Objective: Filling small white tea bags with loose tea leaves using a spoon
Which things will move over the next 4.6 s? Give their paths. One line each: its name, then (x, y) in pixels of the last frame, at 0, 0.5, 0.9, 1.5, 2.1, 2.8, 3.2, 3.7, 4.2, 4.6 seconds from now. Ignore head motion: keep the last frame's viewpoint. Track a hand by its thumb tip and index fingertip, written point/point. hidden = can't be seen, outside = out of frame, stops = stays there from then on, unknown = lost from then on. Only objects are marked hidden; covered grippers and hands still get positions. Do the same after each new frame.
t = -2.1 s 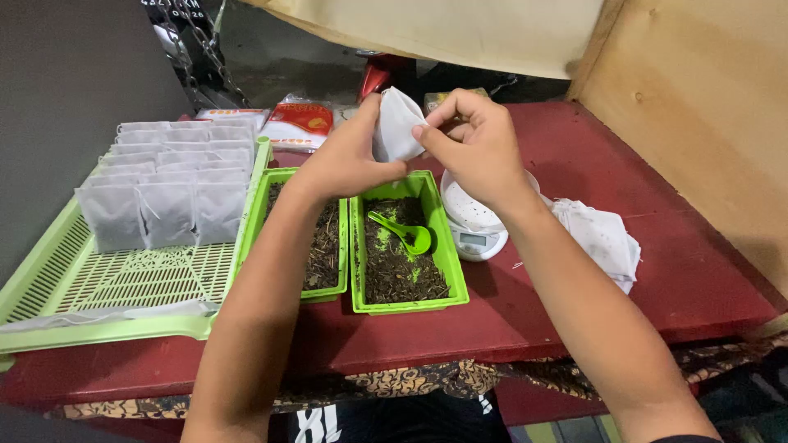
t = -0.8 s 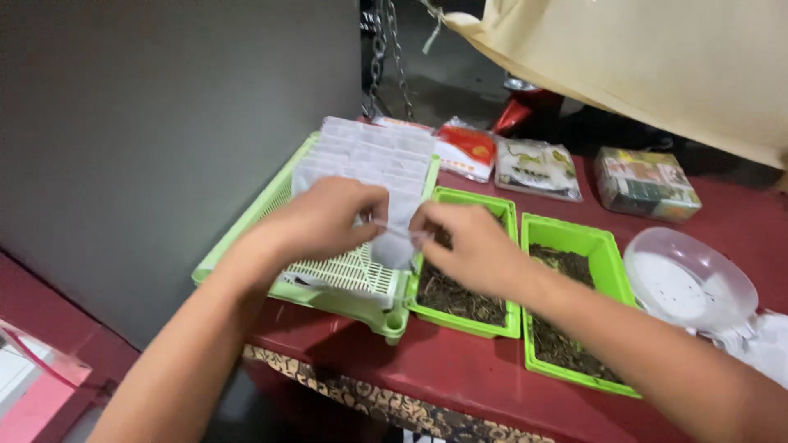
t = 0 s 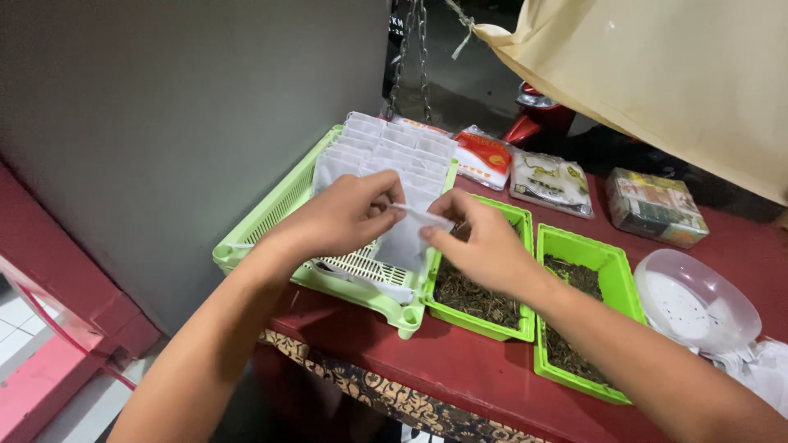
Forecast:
small white tea bag: (408, 236) (527, 228) (625, 225) (660, 223) (663, 209) (678, 217) (681, 287) (685, 291) (677, 297) (705, 274)
left hand: (393, 219)/(395, 212) (512, 208)/(513, 195) (642, 250)/(607, 235) (668, 241)/(632, 250) (661, 241)/(638, 254) (683, 266)/(680, 260) (636, 265)/(666, 264) (634, 272)/(653, 266) (627, 274)/(642, 270) (659, 291)/(667, 273)
right hand: (430, 237)/(429, 223) (522, 254)/(522, 236) (606, 247)/(609, 230) (646, 251)/(646, 245) (677, 251)/(663, 258) (681, 258)/(669, 262) (698, 277)/(694, 261) (716, 320)/(719, 249) (682, 290)/(690, 276) (688, 278)/(693, 272)

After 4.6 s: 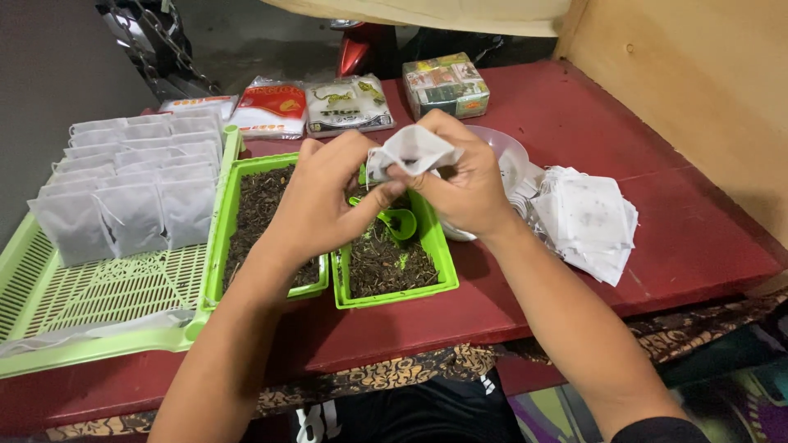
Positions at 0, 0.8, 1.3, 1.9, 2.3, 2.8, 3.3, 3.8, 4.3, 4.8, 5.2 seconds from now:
small white tea bag: (411, 154) (367, 152) (358, 145) (349, 147) (353, 154) (353, 155) (351, 150) (344, 140) (349, 148) (366, 168) (372, 182)
green plastic spoon: (392, 219) (392, 219) (392, 219) (367, 221) (384, 201) (377, 207) (371, 240) (371, 235) (411, 165) (442, 124) (429, 145)
left hand: (392, 187)/(391, 167) (391, 185)/(378, 140) (384, 181)/(382, 149) (379, 177)/(376, 137) (381, 183)/(379, 150) (379, 179)/(377, 153) (366, 168)/(365, 140) (365, 159)/(361, 139) (360, 167)/(358, 155) (360, 193)/(354, 170) (363, 205)/(359, 185)
right hand: (389, 168)/(396, 159) (379, 167)/(374, 149) (415, 125)/(395, 125) (380, 222)/(344, 192) (374, 167)/(380, 162) (382, 185)/(383, 181) (361, 210)/(352, 207) (372, 210)/(367, 214) (423, 123)/(425, 125) (461, 72)/(480, 88) (431, 97)/(460, 106)

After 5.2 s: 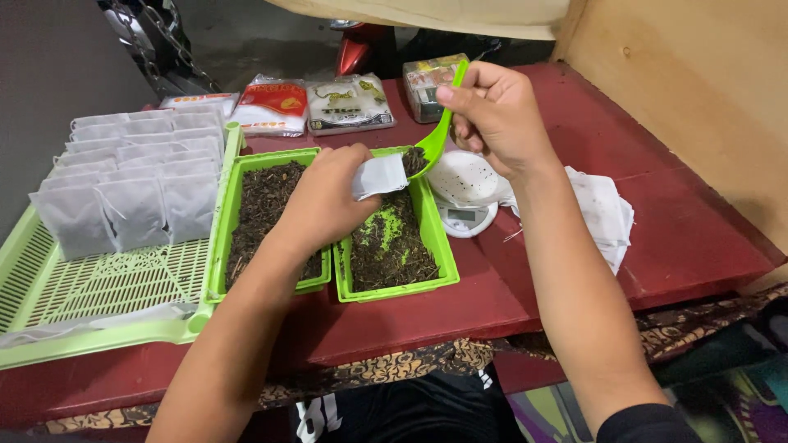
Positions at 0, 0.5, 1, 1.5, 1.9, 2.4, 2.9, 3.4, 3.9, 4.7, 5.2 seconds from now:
small white tea bag: (377, 177) (377, 183) (372, 179) (369, 178) (369, 178) (359, 160) (317, 132) (330, 142) (369, 142) (358, 116) (380, 107)
green plastic spoon: (435, 139) (430, 146) (415, 146) (412, 141) (413, 142) (426, 137) (401, 227) (396, 240) stops
left hand: (367, 199)/(364, 179) (370, 206)/(363, 185) (367, 203)/(356, 181) (366, 202)/(352, 182) (365, 202)/(353, 181) (362, 179)/(345, 170) (346, 122)/(349, 127) (304, 108)/(353, 89) (377, 146)/(366, 132) (364, 123)/(353, 113) (370, 139)/(373, 167)
right hand: (436, 92)/(465, 102) (425, 106)/(455, 112) (410, 118)/(440, 120) (412, 107)/(431, 111) (415, 105)/(444, 113) (434, 86)/(463, 107) (401, 191)/(409, 197) (377, 143)/(375, 141) (382, 132)/(394, 141) (375, 151)/(370, 139) (388, 131)/(384, 121)

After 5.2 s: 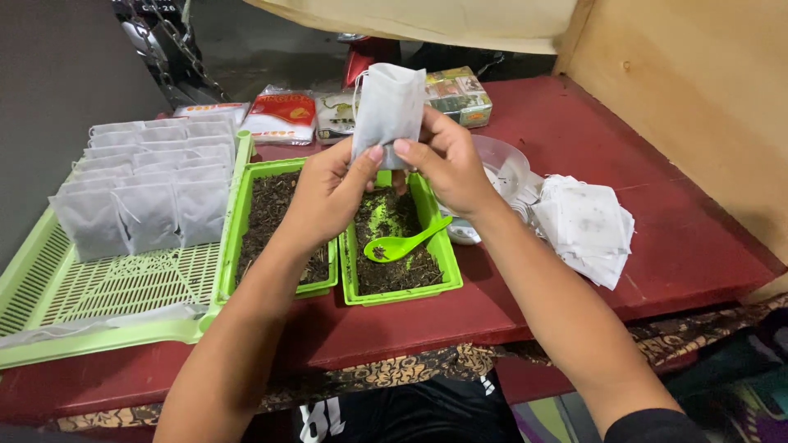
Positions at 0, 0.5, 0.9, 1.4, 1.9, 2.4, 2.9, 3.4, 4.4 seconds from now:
small white tea bag: (388, 117) (384, 133) (373, 138) (374, 128) (380, 122) (373, 109) (378, 103) (384, 108) (377, 134)
left hand: (378, 147)/(380, 174) (385, 149)/(387, 158) (366, 141)/(376, 132) (373, 140)/(379, 133) (381, 141)/(382, 137) (367, 148)/(363, 147) (376, 150)/(375, 155) (382, 151)/(384, 163) (372, 142)/(369, 137)
right hand: (396, 140)/(391, 130) (388, 133)/(386, 132) (386, 143)/(382, 142) (396, 135)/(404, 150) (402, 132)/(407, 141) (384, 152)/(386, 156) (393, 140)/(395, 150) (394, 146)/(384, 139) (388, 146)/(376, 136)

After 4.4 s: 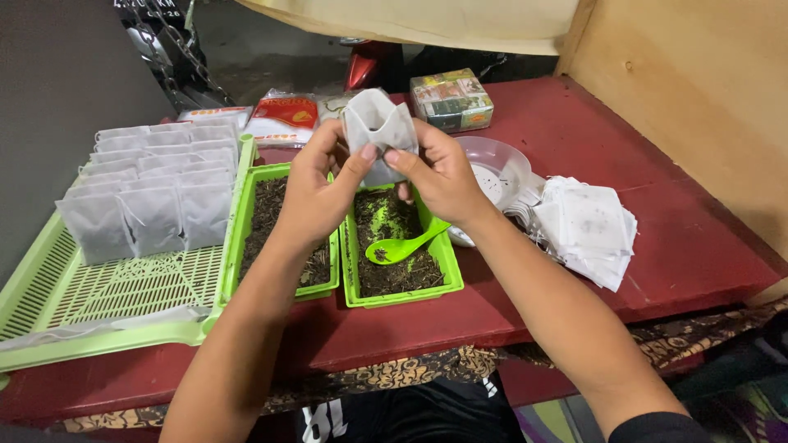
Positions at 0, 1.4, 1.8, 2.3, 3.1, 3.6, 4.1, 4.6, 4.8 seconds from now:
small white tea bag: (378, 137) (371, 151) (376, 158) (376, 162) (375, 164) (370, 164) (372, 164) (378, 176) (373, 179)
left hand: (373, 145)/(370, 140) (365, 143)/(353, 150) (363, 147)/(359, 153) (367, 149)/(360, 149) (359, 133)/(362, 142) (354, 132)/(357, 137) (357, 134)/(357, 138) (388, 169)/(383, 158) (378, 158)/(370, 162)
right hand: (389, 148)/(378, 138) (381, 150)/(382, 143) (385, 142)/(390, 150) (386, 142)/(389, 158) (395, 128)/(393, 132) (397, 128)/(394, 133) (392, 147)/(394, 151) (384, 151)/(392, 157) (405, 123)/(412, 140)

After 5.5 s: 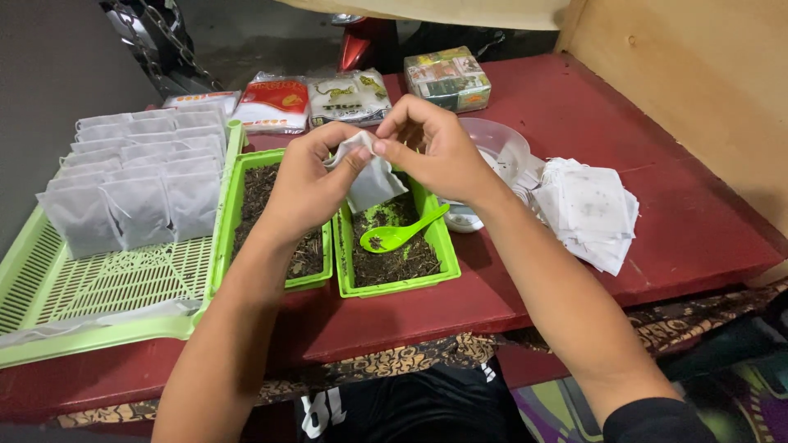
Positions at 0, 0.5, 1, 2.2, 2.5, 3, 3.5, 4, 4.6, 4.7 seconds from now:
small white tea bag: (368, 172) (365, 164) (367, 172) (361, 158) (374, 159) (365, 175) (384, 161) (365, 134) (360, 133) (358, 133)
left hand: (373, 146)/(376, 147) (364, 142)/(366, 137) (362, 152)/(364, 148) (362, 153)/(366, 142) (373, 143)/(357, 148) (383, 157)/(368, 151) (382, 182)/(380, 158) (355, 136)/(342, 111) (343, 126)/(328, 105) (343, 125)/(326, 104)
right hand: (373, 146)/(378, 135) (378, 146)/(382, 152) (374, 145)/(377, 149) (384, 124)/(386, 125) (393, 117)/(397, 122) (389, 162)/(389, 174) (402, 140)/(392, 139) (392, 150)/(399, 144) (392, 157)/(416, 140) (392, 154)/(417, 138)

